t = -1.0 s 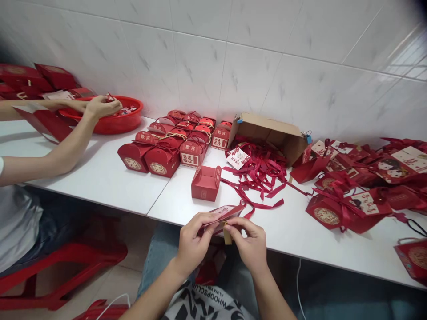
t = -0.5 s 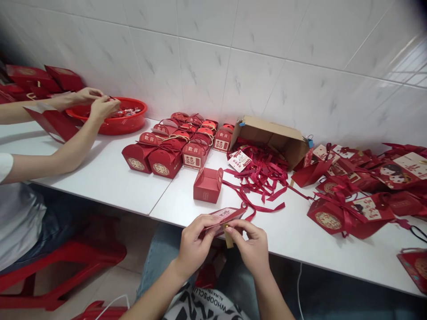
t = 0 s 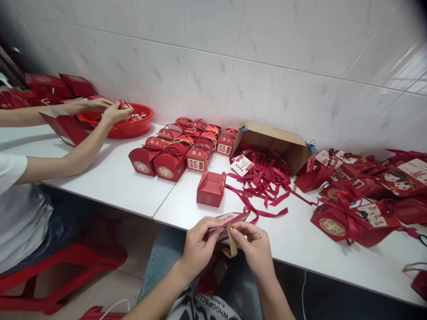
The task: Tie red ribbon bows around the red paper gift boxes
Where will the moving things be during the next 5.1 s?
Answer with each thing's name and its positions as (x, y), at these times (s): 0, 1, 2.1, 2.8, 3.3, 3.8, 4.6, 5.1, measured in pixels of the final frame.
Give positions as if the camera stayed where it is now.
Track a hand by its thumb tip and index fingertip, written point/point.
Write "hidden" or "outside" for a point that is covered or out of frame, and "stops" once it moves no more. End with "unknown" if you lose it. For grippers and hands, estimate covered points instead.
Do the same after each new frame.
red gift box with pink card and gold strap: (226, 226) (227, 238) (235, 237) (229, 260) (232, 258) (234, 260) (231, 266) (232, 262)
left hand: (219, 229)/(224, 226) (221, 233)/(227, 232) (217, 233)/(216, 236) (210, 241)/(219, 240) (222, 256)/(223, 255) (224, 259)/(225, 257) (223, 276)/(232, 278) (220, 277)/(237, 278)
right hand: (231, 229)/(229, 229) (235, 232)/(231, 235) (246, 229)/(254, 230) (232, 263)/(242, 260) (233, 259)/(242, 256) (231, 259)/(240, 255) (231, 268)/(240, 264) (233, 266)/(239, 265)

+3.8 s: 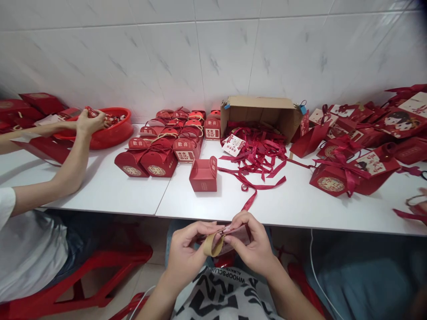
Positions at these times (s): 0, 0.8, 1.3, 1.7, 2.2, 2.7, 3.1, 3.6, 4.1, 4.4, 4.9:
red gift box with pink card and gold strap: (229, 237) (225, 243) (226, 240) (227, 252) (227, 260) (228, 266) (224, 269) (225, 248) (226, 246) (225, 241) (225, 240)
left hand: (219, 238)/(219, 237) (218, 254)/(225, 254) (216, 256)/(229, 254) (212, 263)/(221, 262) (215, 263)/(221, 255) (223, 279)/(219, 269) (222, 276)/(217, 267) (218, 258)/(226, 255) (219, 250)/(221, 254) (218, 252)/(224, 254) (215, 263)/(225, 262)
right hand: (227, 237)/(234, 232) (227, 245)/(234, 239) (229, 242)/(233, 241) (228, 252)/(236, 242) (222, 265)/(229, 255) (221, 278)/(231, 274) (225, 276)/(232, 273) (227, 258)/(232, 257) (227, 255)/(234, 253) (227, 251)/(231, 252) (233, 251)/(236, 261)

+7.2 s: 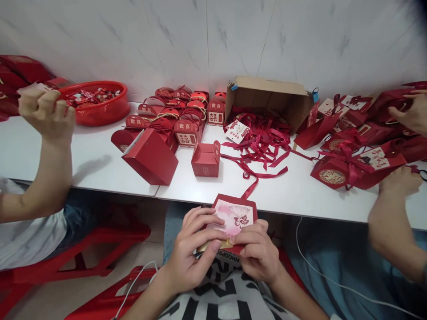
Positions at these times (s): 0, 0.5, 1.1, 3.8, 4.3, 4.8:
red gift box with pink card and gold strap: (233, 222) (227, 221) (224, 237) (231, 224) (289, 194) (358, 158)
left hand: (215, 241)/(228, 239) (212, 243)/(226, 242) (218, 253)/(226, 232) unknown
right hand: (241, 244)/(242, 257) (236, 245)/(237, 258) (223, 235)/(232, 235) (226, 242)/(226, 216) (291, 206)/(293, 195) (319, 174)/(343, 170)

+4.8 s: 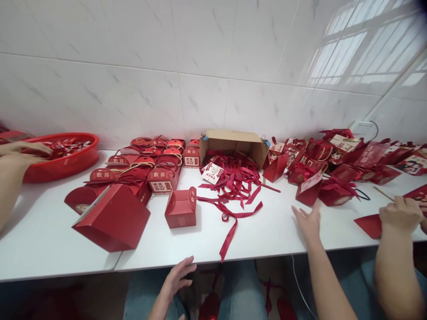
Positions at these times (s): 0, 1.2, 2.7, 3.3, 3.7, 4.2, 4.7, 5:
small open red gift box: (181, 208) (181, 208) (196, 231) (201, 245) (201, 243) (202, 243) (206, 248) (206, 250)
red satin ribbon: (228, 239) (229, 245) (239, 259) (227, 264) (228, 262) (228, 260) (231, 256) (229, 253)
left hand: (189, 288)/(192, 258) (173, 275)/(172, 254) (197, 251)/(185, 220) (201, 272)/(192, 237) (201, 272)/(192, 237) (202, 273)/(193, 238) (210, 279)/(199, 240) (197, 251)/(205, 239)
right hand: (291, 207)/(308, 201) (234, 248)/(229, 248) (247, 259)/(243, 273) (235, 262)/(236, 279) (236, 261)/(237, 278) (234, 259)/(235, 277) (236, 251)/(240, 270) (236, 253)/(241, 269)

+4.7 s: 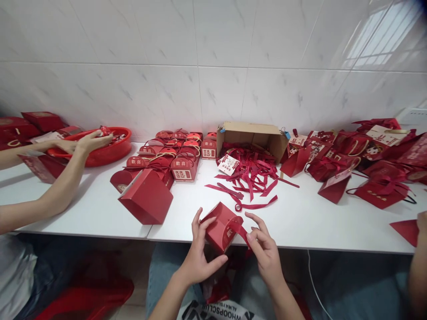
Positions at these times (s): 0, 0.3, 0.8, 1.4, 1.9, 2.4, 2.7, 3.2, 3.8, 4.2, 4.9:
red satin ribbon: (244, 235) (243, 233) (242, 230) (232, 219) (248, 221) (219, 215) stops
left hand: (225, 253)/(215, 219) (214, 228)/(221, 219) (226, 219)/(230, 222) (225, 211)/(230, 214) (206, 215)/(206, 209) (201, 215)/(201, 204) (204, 216)/(202, 205) (204, 218)/(202, 206) (205, 219)/(203, 208) (205, 216)/(205, 214) (211, 211)/(209, 220)
right hand: (250, 232)/(253, 249) (250, 234)/(253, 248) (247, 234)/(250, 247) (235, 219)/(228, 218) (285, 208)/(278, 216) (220, 208)/(222, 222) (221, 209)/(221, 223) (220, 208)/(221, 222) (221, 213)/(223, 224) (219, 209)/(212, 215) (220, 211)/(218, 221)

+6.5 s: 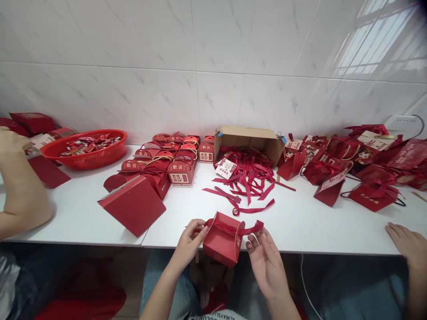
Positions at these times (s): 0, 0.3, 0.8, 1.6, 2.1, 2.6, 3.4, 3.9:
small open red gift box: (223, 239) (223, 239) (226, 233) stops
red satin ribbon: (225, 227) (225, 228) (223, 220) (222, 217) (223, 216) (226, 214) (228, 218) (230, 218)
left hand: (208, 225)/(209, 225) (195, 230)/(195, 234) (208, 238)/(211, 226) (209, 234)/(212, 224) (199, 229)/(190, 213) (177, 205)/(179, 201) (209, 171)/(214, 170) (215, 172)/(221, 169)
right hand: (262, 233)/(260, 226) (266, 232)/(263, 224) (257, 228)/(256, 227) (254, 215)/(252, 218) (257, 214)/(255, 214) (268, 208)/(268, 206) (262, 178)/(252, 176) (264, 172)/(251, 170)

